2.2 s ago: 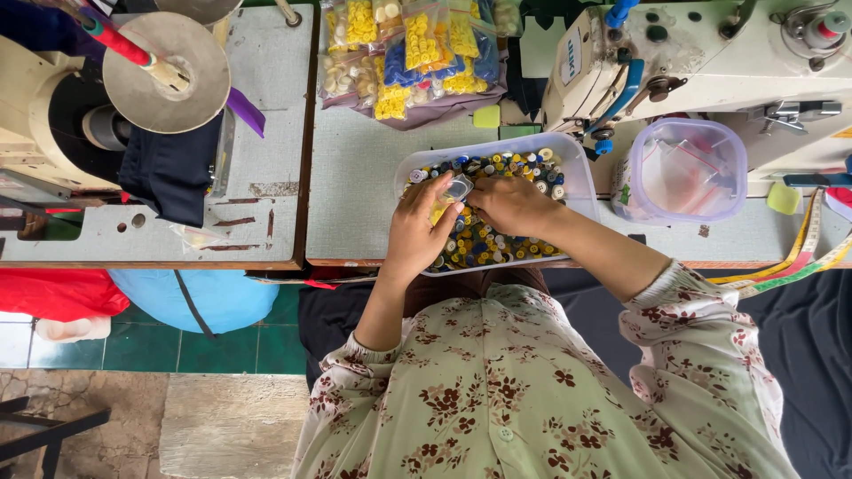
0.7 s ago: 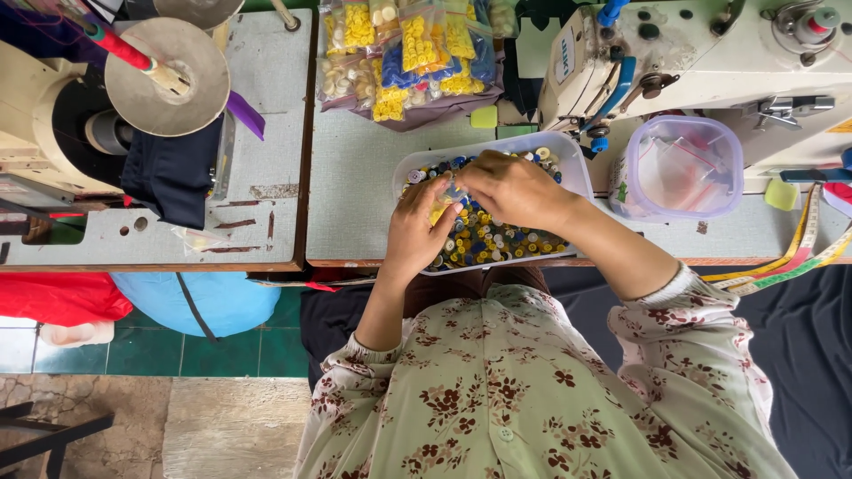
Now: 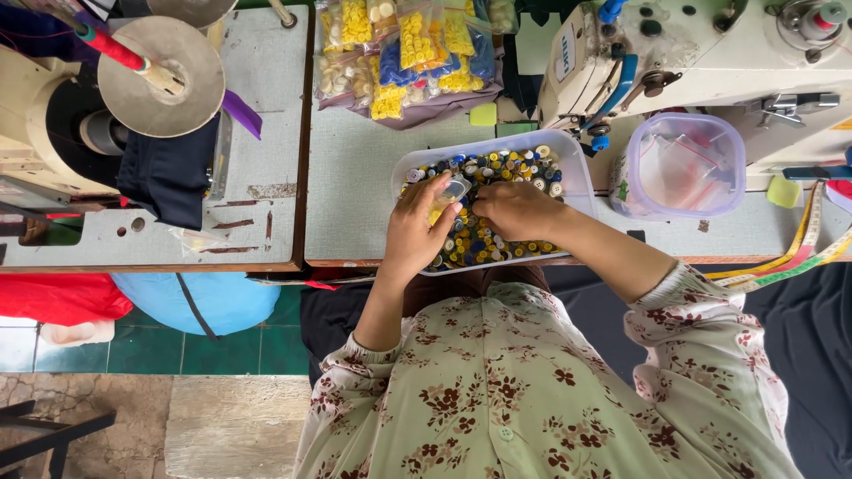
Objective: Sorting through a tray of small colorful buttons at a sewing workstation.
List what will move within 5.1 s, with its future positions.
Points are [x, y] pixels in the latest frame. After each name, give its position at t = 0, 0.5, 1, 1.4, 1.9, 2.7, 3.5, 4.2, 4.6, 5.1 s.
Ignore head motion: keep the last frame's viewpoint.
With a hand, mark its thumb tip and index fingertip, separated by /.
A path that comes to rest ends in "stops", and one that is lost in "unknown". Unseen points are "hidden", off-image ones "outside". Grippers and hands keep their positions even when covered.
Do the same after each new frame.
small clear plastic bag of yellow buttons: [449, 196] [449, 196] [449, 195] [448, 196] [449, 196] [448, 197] [445, 199] [430, 186] stops
left hand: [458, 205]/[449, 175] [458, 205]/[450, 174] [459, 205]/[450, 174] [458, 204]/[449, 175] [459, 205]/[450, 174] [457, 206]/[449, 175] [458, 206]/[449, 177] [436, 190]/[429, 165] [441, 191]/[431, 165] [443, 192]/[435, 166]
right hand: [491, 220]/[481, 217] [489, 216]/[481, 222] [485, 191]/[481, 194] [480, 176]/[466, 181] [504, 197]/[496, 188] [504, 200]/[499, 199] [463, 182]/[459, 188] [463, 236]/[436, 230] [519, 201]/[507, 186] [485, 195]/[460, 194]

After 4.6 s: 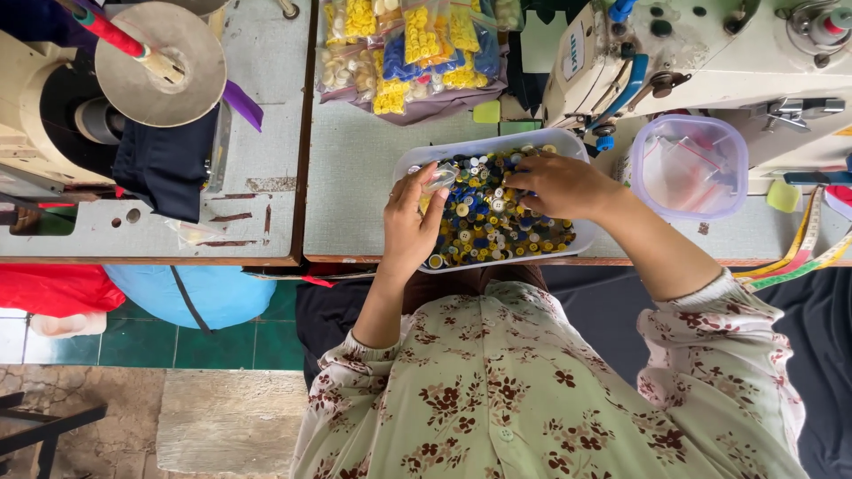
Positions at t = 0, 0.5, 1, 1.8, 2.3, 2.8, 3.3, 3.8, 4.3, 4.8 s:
right hand: [521, 201]/[510, 186] [488, 194]/[462, 193] [470, 208]/[463, 200] [461, 202]/[459, 201] [460, 208]/[461, 205] [460, 204]/[460, 208] [462, 216]/[458, 219] [462, 216]/[456, 217] [466, 194]/[461, 200] [469, 180]/[462, 177]

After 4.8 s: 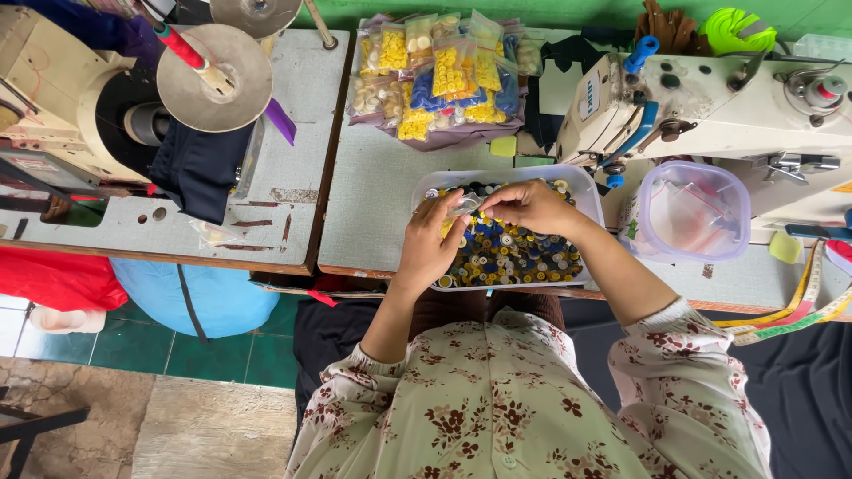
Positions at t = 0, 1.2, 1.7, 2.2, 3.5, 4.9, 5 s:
left hand: [468, 216]/[463, 191] [471, 225]/[465, 198] [467, 222]/[459, 195] [467, 221]/[459, 194] [464, 217]/[455, 190] [459, 215]/[450, 190] [452, 212]/[441, 186]
right hand: [487, 211]/[481, 208] [473, 193]/[469, 192] [483, 224]/[476, 219] [478, 219]/[478, 223] [492, 228]/[478, 240] [470, 182]/[459, 181] [480, 178]/[471, 176]

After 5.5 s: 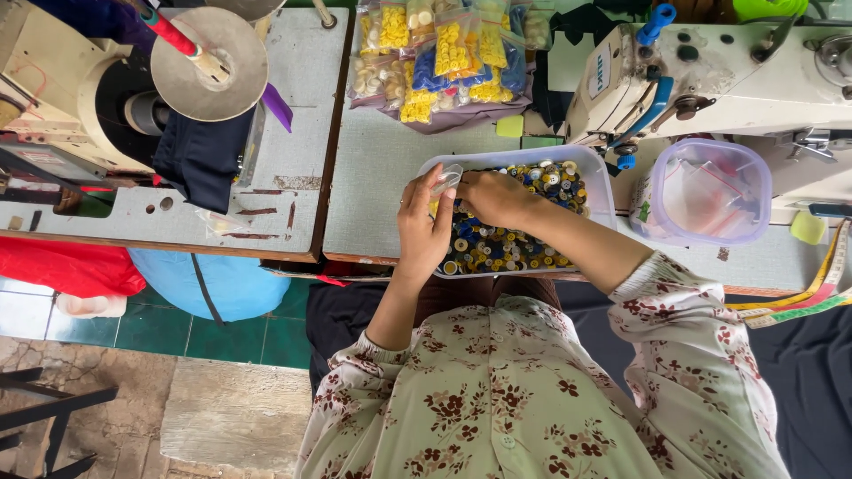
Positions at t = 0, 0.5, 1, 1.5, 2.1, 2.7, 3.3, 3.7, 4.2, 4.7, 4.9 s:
left hand: [451, 191]/[442, 166] [459, 194]/[451, 169] [460, 193]/[450, 168] [460, 194]/[452, 168] [460, 194]/[452, 169] [459, 194]/[452, 169] [461, 194]/[454, 169] [467, 199]/[459, 175] [461, 193]/[448, 166] stops
right hand: [461, 199]/[456, 193] [492, 200]/[491, 194] [483, 174]/[473, 178] [474, 207]/[474, 205] [467, 213]/[469, 205] [470, 210]/[471, 210] [496, 200]/[486, 194] [484, 183]/[470, 182] [498, 197]/[490, 200] [471, 207]/[468, 207] [479, 193]/[477, 198]

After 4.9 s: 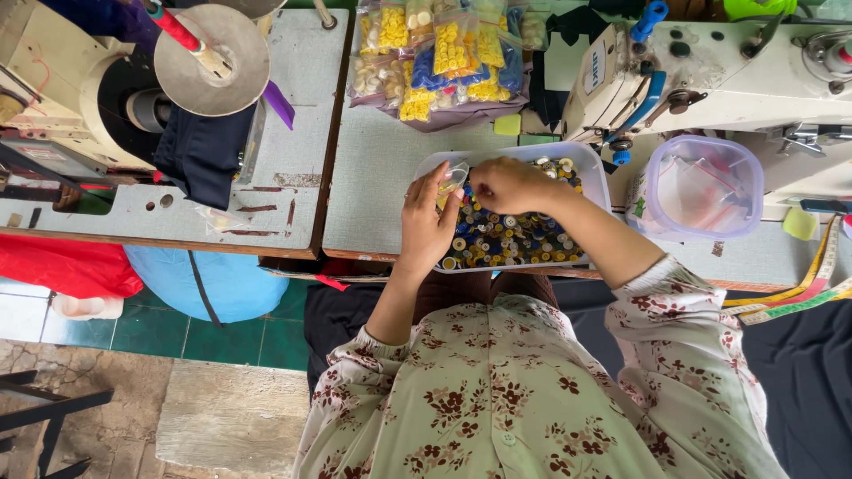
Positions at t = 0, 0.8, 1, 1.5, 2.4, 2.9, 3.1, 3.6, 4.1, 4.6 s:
right hand: [478, 190]/[476, 196] [481, 215]/[458, 218] [476, 209]/[471, 212] [482, 195]/[477, 199] [488, 218]/[471, 198] [531, 196]/[524, 198] [507, 185]/[493, 185] [519, 199]/[519, 197] [516, 199]/[521, 201] [501, 185]/[499, 187]

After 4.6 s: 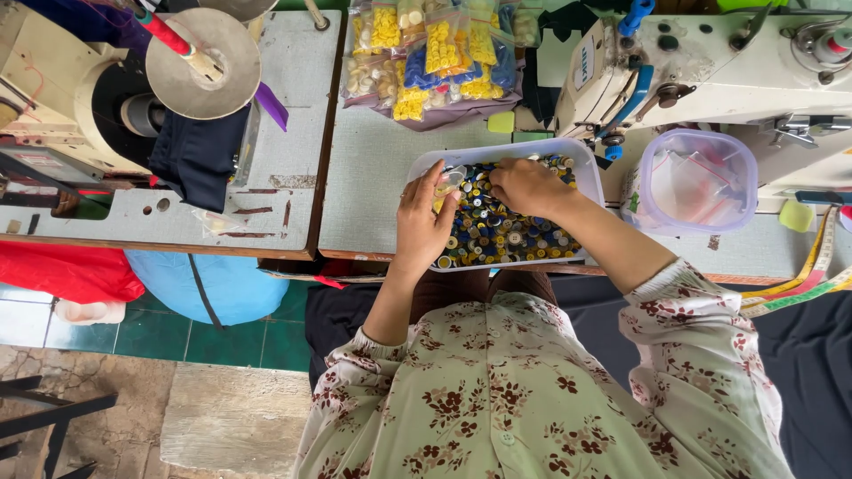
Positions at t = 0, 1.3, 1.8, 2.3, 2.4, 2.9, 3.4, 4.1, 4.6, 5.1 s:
right hand: [496, 185]/[493, 186] [498, 192]/[496, 190] [468, 169]/[454, 163] [499, 196]/[493, 195] [481, 212]/[479, 212] [474, 169]/[469, 169] [514, 247]/[514, 250] [493, 200]/[480, 197] [510, 188]/[504, 190] [500, 176]/[498, 180]

